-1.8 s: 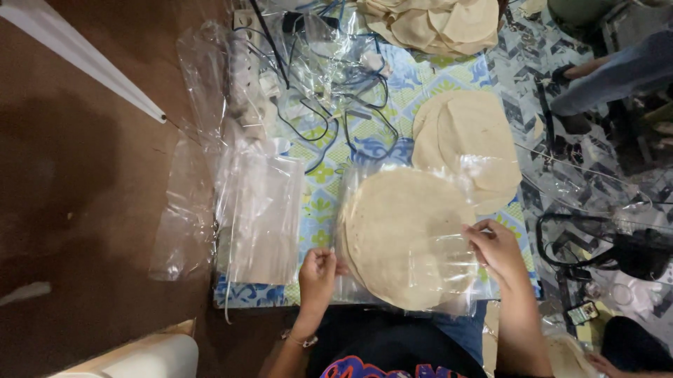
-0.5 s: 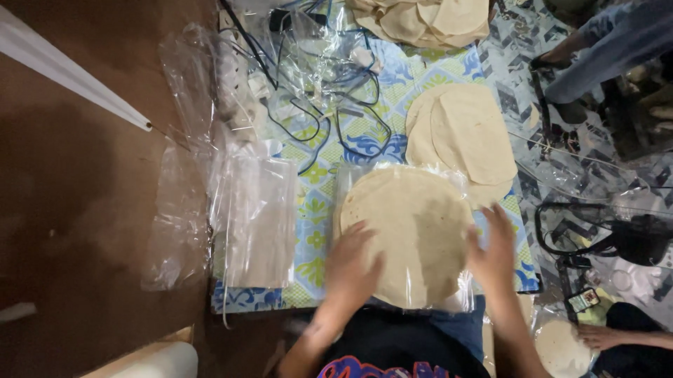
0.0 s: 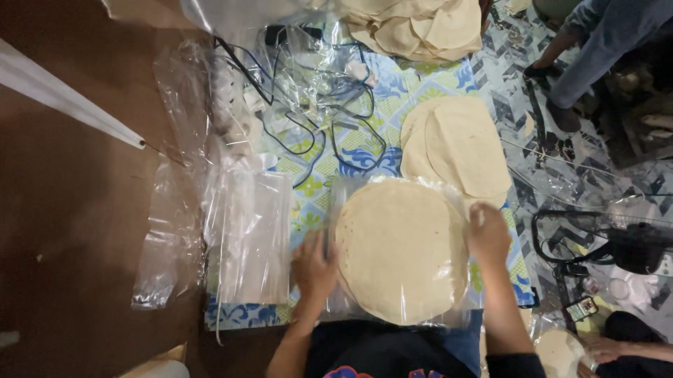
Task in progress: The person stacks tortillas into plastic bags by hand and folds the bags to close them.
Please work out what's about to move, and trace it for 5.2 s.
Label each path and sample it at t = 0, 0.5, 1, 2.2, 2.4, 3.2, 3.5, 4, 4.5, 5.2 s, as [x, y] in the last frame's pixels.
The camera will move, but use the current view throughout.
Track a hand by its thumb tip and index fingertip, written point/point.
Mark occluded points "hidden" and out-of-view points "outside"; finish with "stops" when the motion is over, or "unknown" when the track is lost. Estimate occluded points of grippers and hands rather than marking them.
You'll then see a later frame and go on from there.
pale tortilla: [469, 147] [471, 149] [570, 216] [397, 256] stops
clear plastic sheet: [254, 237] [254, 237] [254, 237] [254, 237] [254, 237] [249, 236] [367, 250] [403, 253] [403, 253] [399, 256]
left hand: [338, 245]/[320, 225] [309, 254]/[311, 248] [386, 251]/[387, 232] [358, 296]/[365, 289] [289, 254]/[265, 242] [265, 216]/[266, 214] [404, 259]/[405, 250] [389, 264]/[380, 233] [370, 271]/[347, 241] [336, 250]/[331, 252]
right hand: [471, 208]/[473, 205] [502, 158]/[505, 159] [637, 226]/[641, 207] [447, 315]/[441, 289] [455, 282]/[452, 267] [412, 291]/[407, 277] [428, 254]/[418, 240] [475, 240]/[469, 243] [479, 260]/[477, 256] [459, 250]/[461, 246]

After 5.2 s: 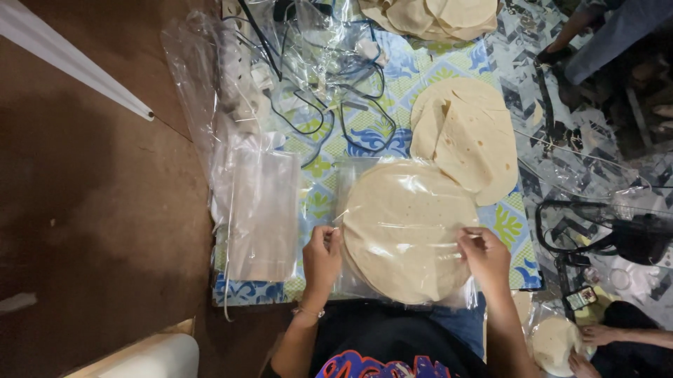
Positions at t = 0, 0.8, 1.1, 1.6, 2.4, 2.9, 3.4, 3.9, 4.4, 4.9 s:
creased tortilla with brown spots: [476, 146] [476, 146] [471, 145] [492, 225] [444, 296] [461, 292] [432, 310] [409, 223] [410, 221] [414, 229]
left hand: [339, 232]/[334, 234] [325, 302]/[307, 245] [318, 289]/[301, 248] [405, 256]/[404, 227] [445, 359]/[448, 312] [389, 302]/[447, 299] [386, 315]/[386, 293] [352, 212]/[344, 205] [361, 223]/[355, 203] [372, 262]/[335, 219]
right hand: [462, 236]/[464, 232] [475, 187]/[509, 171] [491, 153]/[503, 152] [518, 223]/[538, 182] [449, 258]/[463, 241] [500, 256]/[498, 250] [521, 303]/[541, 302] [471, 226]/[482, 222] [473, 225]/[483, 220] [463, 260]/[496, 230]

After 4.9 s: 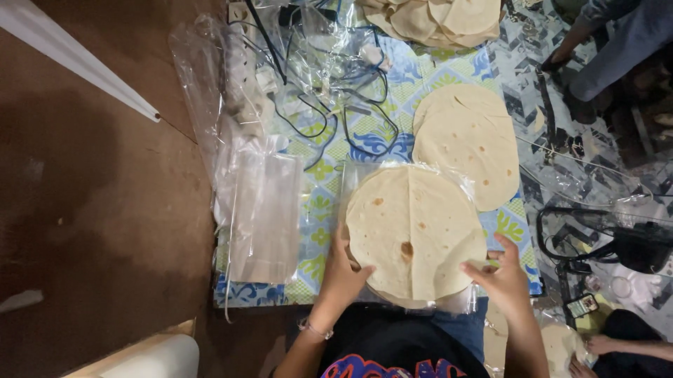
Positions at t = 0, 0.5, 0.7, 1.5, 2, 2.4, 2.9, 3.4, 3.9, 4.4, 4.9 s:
clear plastic sheet: [265, 217] [265, 217] [258, 212] [423, 247] [451, 272] [442, 243] [410, 236] [409, 235] [418, 236] stops
left hand: [372, 265]/[336, 222] [273, 222]/[264, 214] [270, 214]/[265, 210] [385, 255]/[380, 245] [377, 274]/[395, 257] [384, 253]/[373, 233] [348, 221]/[336, 208] [346, 247]/[333, 233] [360, 250]/[349, 224] [357, 220]/[341, 203] [308, 239]/[302, 226]
right hand: [463, 265]/[495, 235] [488, 248]/[516, 229] [478, 244]/[497, 228] [478, 262]/[485, 251] [513, 268]/[531, 269] [529, 250]/[558, 229] [466, 240]/[481, 217] [473, 250]/[502, 230] [475, 251]/[500, 229] [453, 213]/[471, 196] [500, 184]/[505, 184]

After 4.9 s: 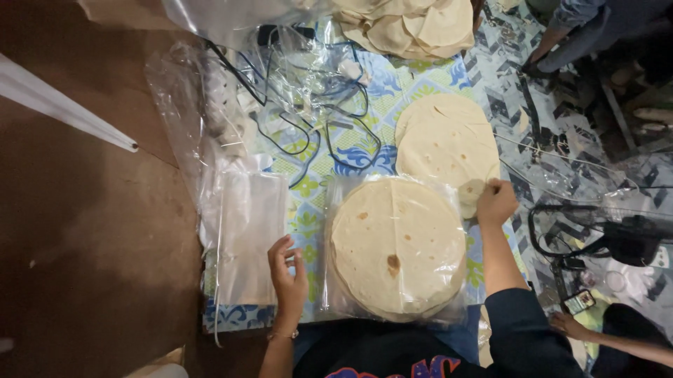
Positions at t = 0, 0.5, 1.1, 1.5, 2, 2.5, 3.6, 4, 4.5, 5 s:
speckled tortilla: [450, 156] [456, 134] [450, 139] [437, 155] [475, 150] [424, 301] [403, 245] [397, 251] stops
left hand: [297, 253]/[290, 240] [338, 228]/[339, 221] [457, 162]/[459, 160] [426, 116]/[421, 128] [471, 126]/[471, 136] [350, 284]/[370, 264] [363, 276]/[351, 246] [279, 251]/[259, 235] [226, 237]/[223, 231] [239, 248]/[227, 242]
right hand: [488, 182]/[492, 182] [510, 104]/[520, 109] [480, 136]/[487, 132] [443, 185]/[452, 162] [487, 168]/[459, 156] [462, 286]/[457, 257] [457, 257]/[473, 253] [470, 253]/[495, 235] [468, 249]/[485, 231] [469, 255]/[483, 238]

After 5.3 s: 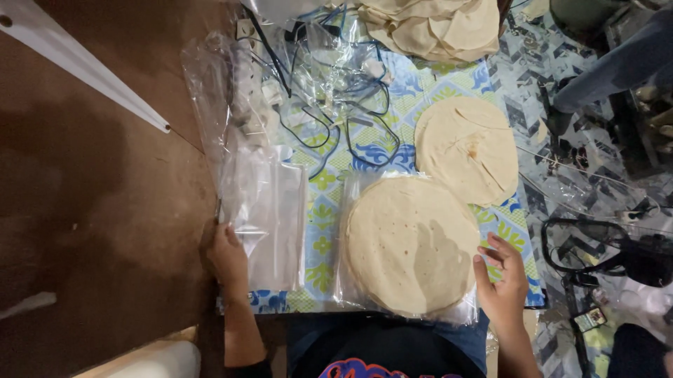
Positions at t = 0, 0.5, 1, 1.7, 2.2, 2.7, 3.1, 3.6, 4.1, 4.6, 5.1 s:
clear plastic sheet: hidden [271, 224] [275, 219] [209, 201] [322, 244] [353, 234] [366, 247] [368, 249] [407, 248] [474, 252] [342, 239]
clear plastic sheet: hidden hidden hidden [207, 202] [322, 243] [350, 234] [361, 247] [361, 249] [260, 216] [261, 215] hidden
left hand: [234, 230]/[235, 229] [309, 255]/[294, 235] [296, 253]/[294, 244] [209, 199]/[212, 194] [290, 274]/[290, 245] [282, 245]/[268, 220] [392, 279]/[361, 229] [401, 266]/[388, 246] [241, 224]/[249, 215] [338, 234]/[328, 210] [328, 241]/[328, 235]
right hand: [478, 256]/[493, 240] [474, 258]/[487, 241] [469, 261]/[479, 242] [453, 257]/[460, 238] [384, 285]/[365, 251] [410, 259]/[406, 258] [397, 256]/[410, 264] [404, 260]/[411, 262] [475, 249]/[478, 250] [508, 263]/[507, 256] [469, 262]/[475, 266]

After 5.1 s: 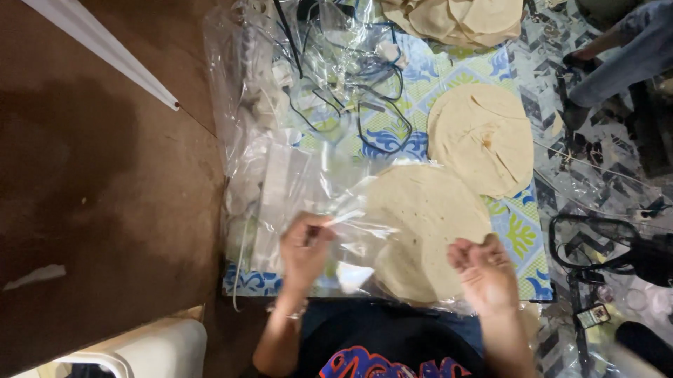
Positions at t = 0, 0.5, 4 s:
clear plastic sheet: [347, 229] [390, 244] [486, 249]
left hand: [332, 231]/[333, 225] [365, 250]/[363, 233] [481, 369]/[473, 326]
right hand: [474, 256]/[481, 260] [421, 264]/[419, 258] [523, 294]/[513, 303]

